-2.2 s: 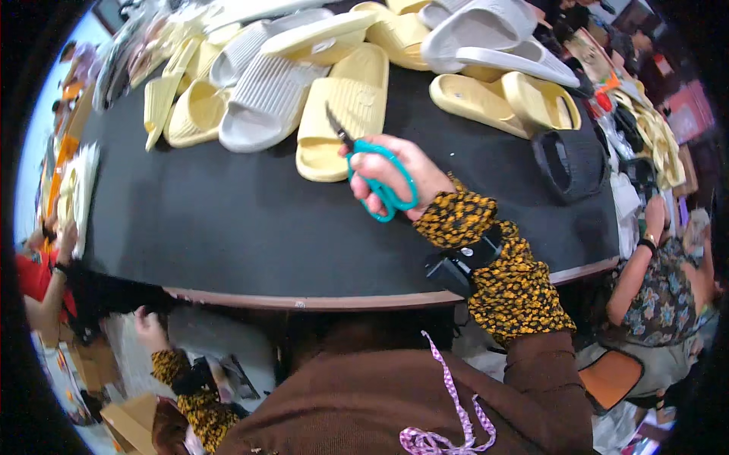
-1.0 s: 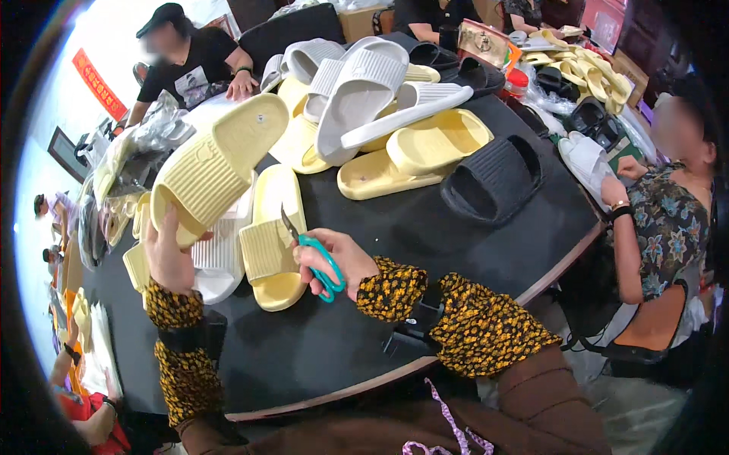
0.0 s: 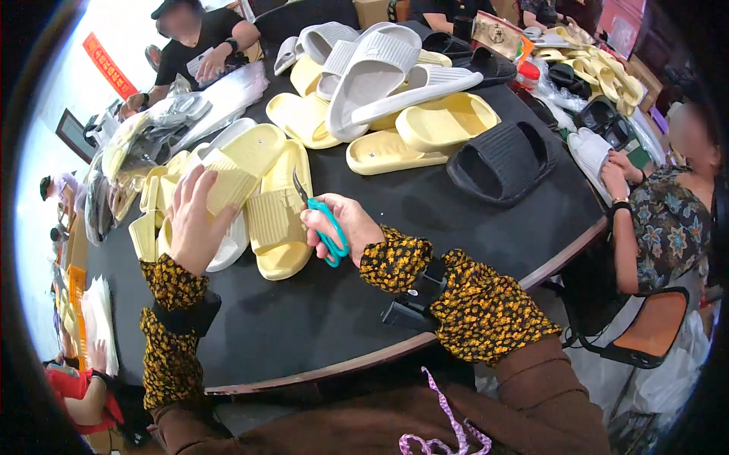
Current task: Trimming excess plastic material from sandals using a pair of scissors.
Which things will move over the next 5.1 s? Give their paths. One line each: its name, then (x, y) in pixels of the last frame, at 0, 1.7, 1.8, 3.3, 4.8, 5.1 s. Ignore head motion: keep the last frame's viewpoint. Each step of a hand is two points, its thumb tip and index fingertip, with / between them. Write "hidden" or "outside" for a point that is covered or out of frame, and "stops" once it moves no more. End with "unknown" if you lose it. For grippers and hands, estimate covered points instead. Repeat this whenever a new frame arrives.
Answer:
teal-handled scissors: (320, 220) (319, 222) (319, 222) (301, 247) (302, 233) (306, 226)
yellow sandal: (236, 173) (225, 203) (225, 203) (176, 191) (215, 197) (201, 192)
yellow sandal: (279, 210) (279, 210) (279, 210) (226, 235) (244, 253) (238, 245)
left hand: (226, 209)/(210, 173) (244, 223)/(262, 191) (244, 222)/(261, 189) (185, 232)/(179, 206) (222, 248)/(213, 218) (204, 243)/(196, 214)

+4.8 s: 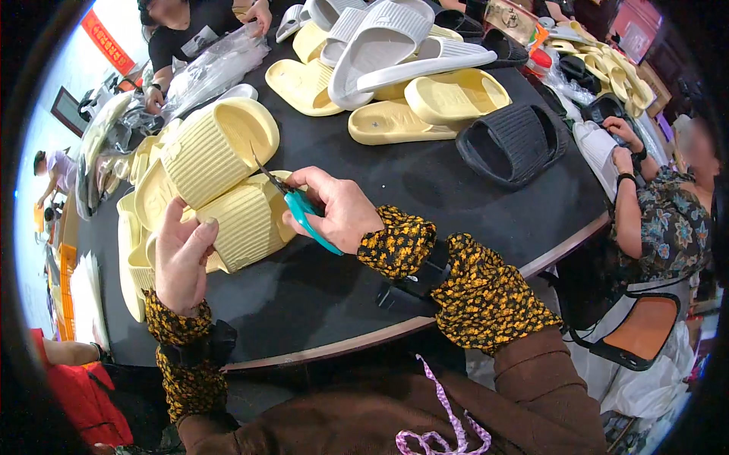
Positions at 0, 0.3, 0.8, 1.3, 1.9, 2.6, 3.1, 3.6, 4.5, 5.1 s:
teal-handled scissors: (296, 205) (302, 197) (302, 193) (311, 175) (339, 170) (328, 197) (319, 219) (318, 207) (317, 190) (323, 196)
yellow sandal: (203, 163) (188, 157) (170, 156) (172, 145) (163, 184) (179, 166) (319, 41) outside (464, 29) (464, 29)
yellow sandal: (233, 225) (227, 216) (217, 211) (223, 199) (219, 236) (237, 237) (337, 146) (473, 59) (489, 144) (489, 144)
left hand: (210, 219)/(202, 187) (191, 214)/(184, 183) (168, 207)/(165, 177) (174, 199)/(168, 168) (182, 227)/(179, 194) (195, 231)/(194, 188) (294, 104)/(295, 65) (480, 33)/(474, 32) (148, 238)/(135, 222) (158, 272)/(151, 274)
right hand: (286, 217)/(291, 184) (289, 211)/(297, 174) (300, 205)/(305, 166) (318, 186)/(316, 153) (321, 179)/(328, 154) (319, 188)/(319, 164) (294, 174)/(291, 142) (280, 199)/(283, 179) (309, 202)/(315, 175) (314, 209)/(319, 182)

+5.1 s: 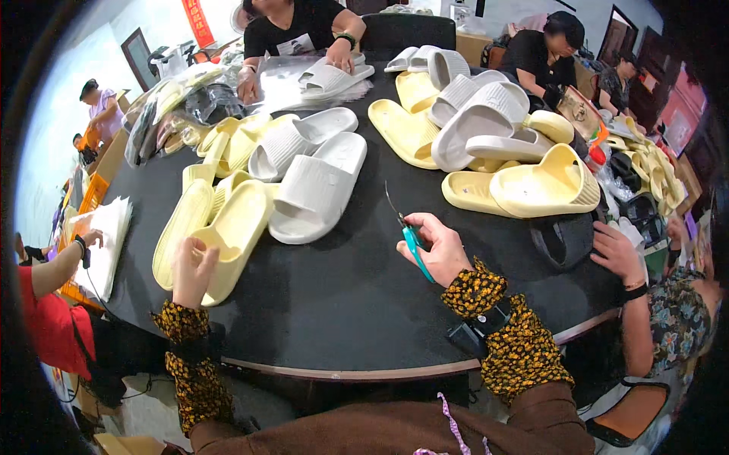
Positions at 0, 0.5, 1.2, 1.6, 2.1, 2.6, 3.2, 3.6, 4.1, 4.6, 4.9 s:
teal-handled scissors: (409, 237) (419, 226) (430, 212) (430, 216) (432, 214) (443, 205) (440, 207) (429, 213) (423, 212) (418, 216) (413, 219)
yellow sandal: (233, 239) (334, 296) (421, 289) stops
yellow sandal: (182, 231) (218, 253) (266, 246) (278, 239) (365, 216) (380, 236) (375, 237) (376, 238) (372, 240) (367, 240) (361, 237)
left hand: (214, 249)/(203, 247) (318, 313)/(305, 287) (228, 259)/(215, 238) (258, 273)/(252, 245) (324, 263)/(329, 213) (368, 316)/(392, 294) (359, 298)/(357, 279) (368, 307)/(368, 286) (355, 314)/(358, 295) (342, 297)/(351, 287) (329, 280)/(341, 274)
right hand: (399, 245)/(408, 223) (407, 234)/(415, 214) (417, 216)/(424, 200) (416, 218)/(424, 202) (418, 217)/(427, 198) (428, 207)/(436, 189) (427, 206)/(436, 186) (418, 215)/(426, 192) (412, 219)/(420, 194) (409, 223)/(415, 200) (404, 227)/(412, 203)

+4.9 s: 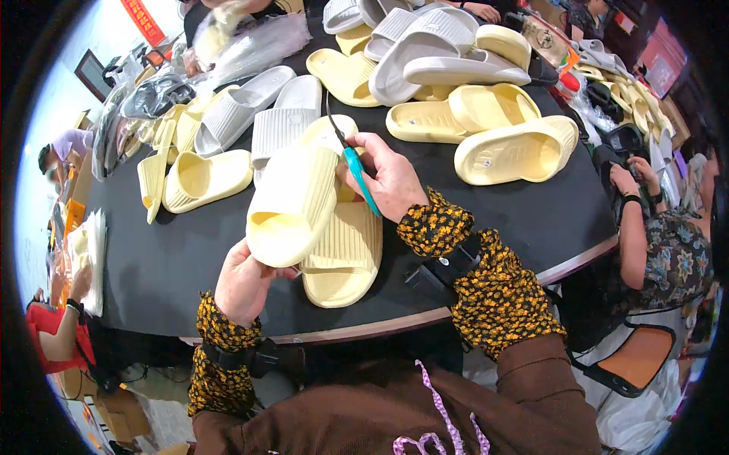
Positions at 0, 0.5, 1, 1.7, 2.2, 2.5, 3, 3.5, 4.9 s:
teal-handled scissors: (352, 162) (343, 174) (364, 156) (404, 137) (412, 137) (428, 134) (429, 128) (425, 128) (405, 131)
yellow sandal: (345, 235) (345, 235) (355, 233) (349, 211) (345, 205) (345, 188) (359, 201) (355, 208) (376, 203)
yellow sandal: (298, 191) (292, 189) (278, 173) (274, 169) (271, 167) (278, 150) (286, 213) (289, 220) (289, 220)
light grey sandal: (241, 109) (241, 109) (241, 109) (241, 109) (241, 109) (241, 109) (241, 109) (241, 109) (263, 94)
left hand: (273, 242)/(285, 233) (257, 238)/(273, 229) (251, 227)/(257, 211) (266, 274)/(251, 239) (241, 239)/(234, 190) (239, 217)/(227, 183) (256, 262)/(273, 277) (197, 207)/(194, 201) (268, 131)/(248, 121)
right hand: (342, 171)/(349, 144) (337, 188)/(338, 154) (349, 161)/(359, 130) (383, 140)/(395, 114) (395, 132)/(401, 115) (408, 126)/(416, 105) (415, 117)/(420, 99) (410, 120)/(419, 100) (388, 129)/(402, 107)

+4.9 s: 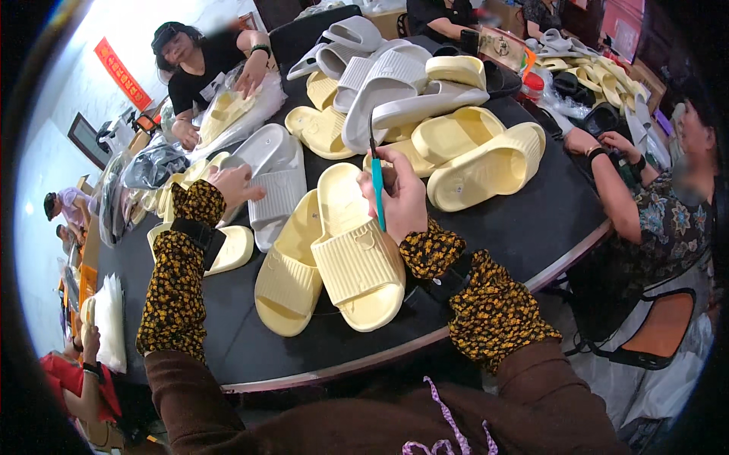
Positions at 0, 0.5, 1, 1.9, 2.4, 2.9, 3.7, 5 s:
teal-handled scissors: (377, 176) (369, 177) (378, 179) (368, 181) (395, 161) (430, 150) (415, 155) (398, 164)
yellow sandal: (357, 247) (357, 249) (366, 249) (358, 253) (357, 267) (357, 267) (357, 267) (404, 236)
yellow sandal: (290, 267) (290, 267) (290, 267) (290, 267) (290, 267) (290, 267) (310, 254) (370, 207)
light grey sandal: (278, 196) (269, 188) (234, 189) (249, 206) (289, 225) (310, 219) stops
light grey sandal: (251, 159) (233, 160) (244, 117) (230, 129) (294, 132) (331, 164) stops
left hand: (260, 193)/(241, 186) (259, 189)/(245, 180) (211, 124)/(219, 139) (190, 176)/(197, 167) (244, 167)/(257, 163) (256, 279)/(230, 239) (315, 285)/(287, 229) (376, 233)/(370, 185)
right hand: (360, 179)/(371, 155) (353, 181)/(366, 158) (363, 183)/(375, 158) (355, 182)/(365, 157) (374, 160)/(391, 137) (415, 139)/(425, 123) (395, 148)/(411, 129) (382, 162)/(389, 138)

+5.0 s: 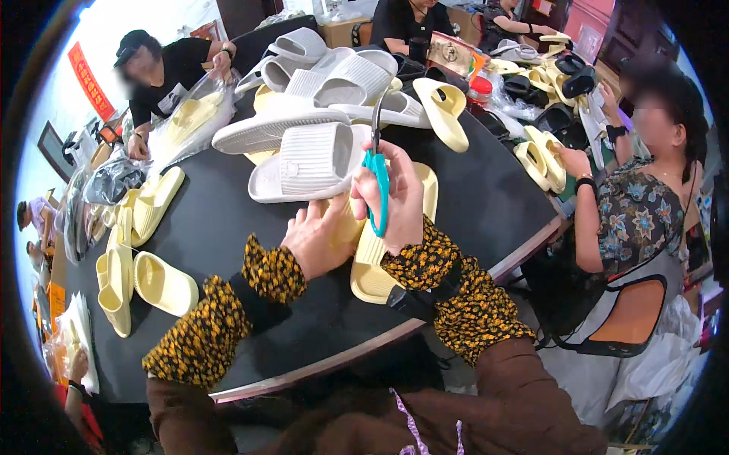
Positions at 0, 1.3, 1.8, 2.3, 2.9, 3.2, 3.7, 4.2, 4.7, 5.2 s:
teal-handled scissors: (376, 173) (388, 165) (408, 162) (278, 205) (260, 231) (307, 234) (310, 233) (322, 217) (334, 206) (325, 215)
yellow sandal: (387, 245) (430, 216) stops
yellow sandal: (345, 218) (417, 162) stops
light grey sandal: (313, 163) (340, 135) (341, 151) stops
light grey sandal: (279, 129) (307, 121) (295, 142) stops
yellow sandal: (118, 281) (118, 281) (118, 281) (118, 281) (118, 281) (119, 283) (131, 275) (244, 282) (272, 320) (268, 324)
yellow sandal: hidden hidden (105, 286) (105, 286) (105, 286) (105, 286) (105, 286) (138, 347) (160, 345) (182, 350)
left hand: (349, 245)/(340, 196) (327, 154)/(337, 154) (197, 297)/(206, 290) (212, 359)/(208, 355) (208, 370)/(207, 365) (147, 331)/(132, 315) (140, 292)/(137, 295) (232, 288)/(228, 284) (244, 301)/(240, 289) (174, 325)/(167, 315)
right hand: (360, 172)/(366, 148) (374, 166)/(385, 144) (396, 160)/(402, 140) (259, 211)/(253, 173) (239, 237)/(234, 214) (291, 234)/(285, 223) (296, 235)/(291, 219) (305, 215)/(302, 199) (316, 203)/(316, 181) (307, 214)/(306, 193)

